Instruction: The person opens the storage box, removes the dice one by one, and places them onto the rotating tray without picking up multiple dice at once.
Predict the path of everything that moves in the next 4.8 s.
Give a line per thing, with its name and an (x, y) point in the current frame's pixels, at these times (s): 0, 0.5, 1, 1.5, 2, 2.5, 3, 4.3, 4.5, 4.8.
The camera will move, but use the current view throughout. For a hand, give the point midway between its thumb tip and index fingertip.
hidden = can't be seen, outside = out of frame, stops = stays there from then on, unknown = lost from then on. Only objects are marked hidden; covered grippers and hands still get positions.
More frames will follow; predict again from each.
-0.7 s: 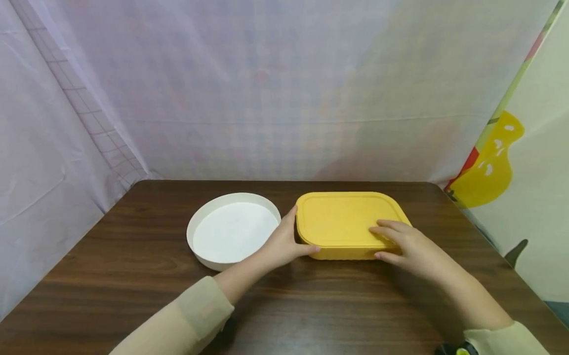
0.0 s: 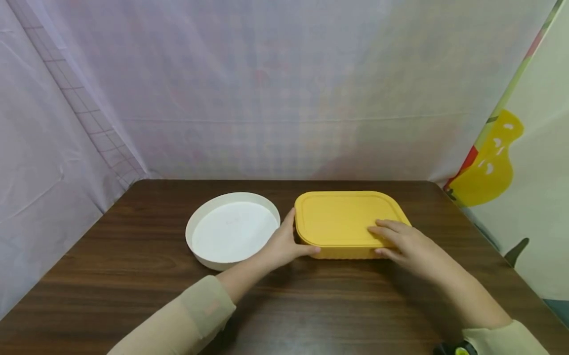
yellow box lid: (350, 218) (350, 218) (350, 218) (350, 216) (351, 210) (353, 200) (356, 194) (396, 177) (403, 175) (413, 174)
right hand: (377, 239) (377, 240) (376, 237) (377, 233) (378, 228) (383, 222) (389, 216) (433, 192) (442, 189) (453, 185)

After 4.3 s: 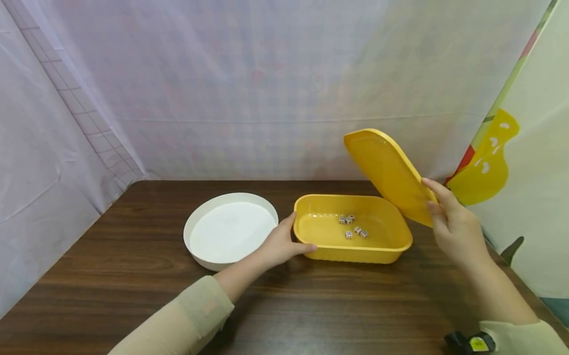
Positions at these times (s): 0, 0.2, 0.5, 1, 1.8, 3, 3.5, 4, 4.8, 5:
yellow box lid: (393, 177) (400, 175) (410, 174) (426, 175) (435, 192) (437, 221) (437, 228) (435, 233) (433, 238) (434, 237)
right hand: (430, 191) (438, 188) (449, 184) (471, 179) (480, 185) (469, 206) (460, 219) (455, 229) (454, 239) (453, 238)

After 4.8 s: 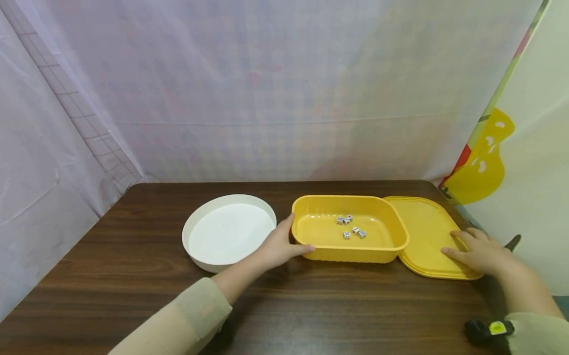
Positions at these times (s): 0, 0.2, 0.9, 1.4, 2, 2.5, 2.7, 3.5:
left hand: (314, 227) (318, 230) (317, 230) (311, 227) (306, 218) (295, 213) (287, 211) (248, 200)
right hand: (451, 238) (450, 237) (444, 225) (440, 214) (435, 204) (430, 199) (426, 201) (399, 206)

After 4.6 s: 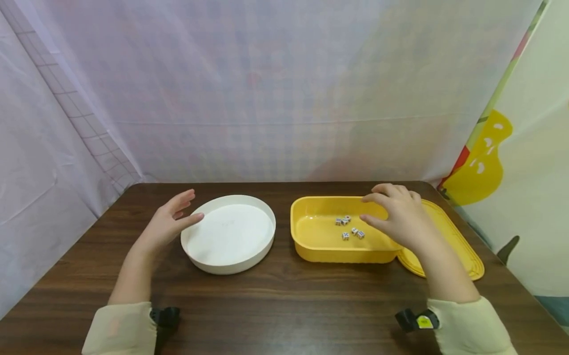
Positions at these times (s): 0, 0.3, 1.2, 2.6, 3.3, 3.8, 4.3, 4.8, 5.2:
small white die: (346, 236) (346, 236) (346, 236) (346, 236) (345, 236) (347, 234) (345, 227) (341, 223) (333, 223)
left hand: (209, 201) (203, 203) (198, 216) (198, 231) (197, 231) unknown
right hand: (367, 209) (360, 214) (354, 222) (352, 231) (352, 237) (354, 235) (352, 229) (348, 224) (340, 223)

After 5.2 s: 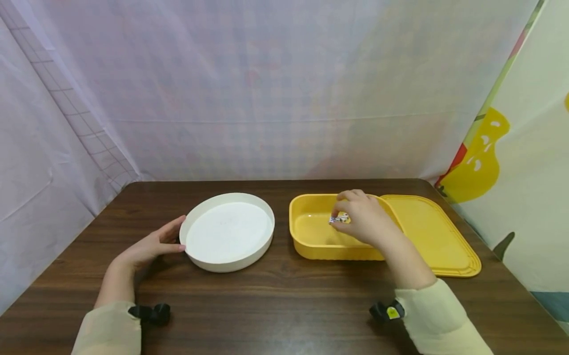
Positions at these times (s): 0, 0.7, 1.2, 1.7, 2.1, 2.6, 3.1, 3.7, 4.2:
small white die: (332, 221) (309, 225) (291, 227) (271, 231) (258, 233) (253, 238) hidden hidden (259, 245)
right hand: (339, 221) (316, 226) (299, 227) (279, 232) (268, 234) (262, 237) (262, 239) (265, 235) (277, 229)

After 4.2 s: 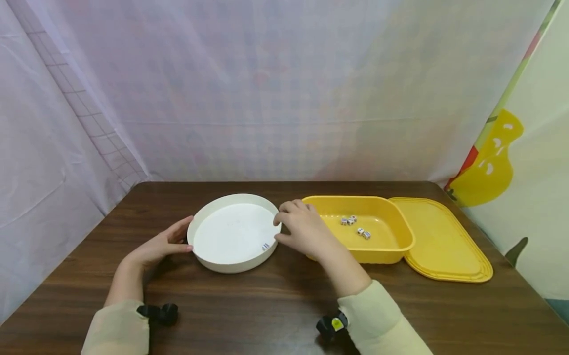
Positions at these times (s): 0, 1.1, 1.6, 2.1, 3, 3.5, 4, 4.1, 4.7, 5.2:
right hand: (284, 230) (326, 216) (342, 214) (347, 216) (347, 221) (350, 224) (352, 227) (353, 228) (352, 227) (347, 223)

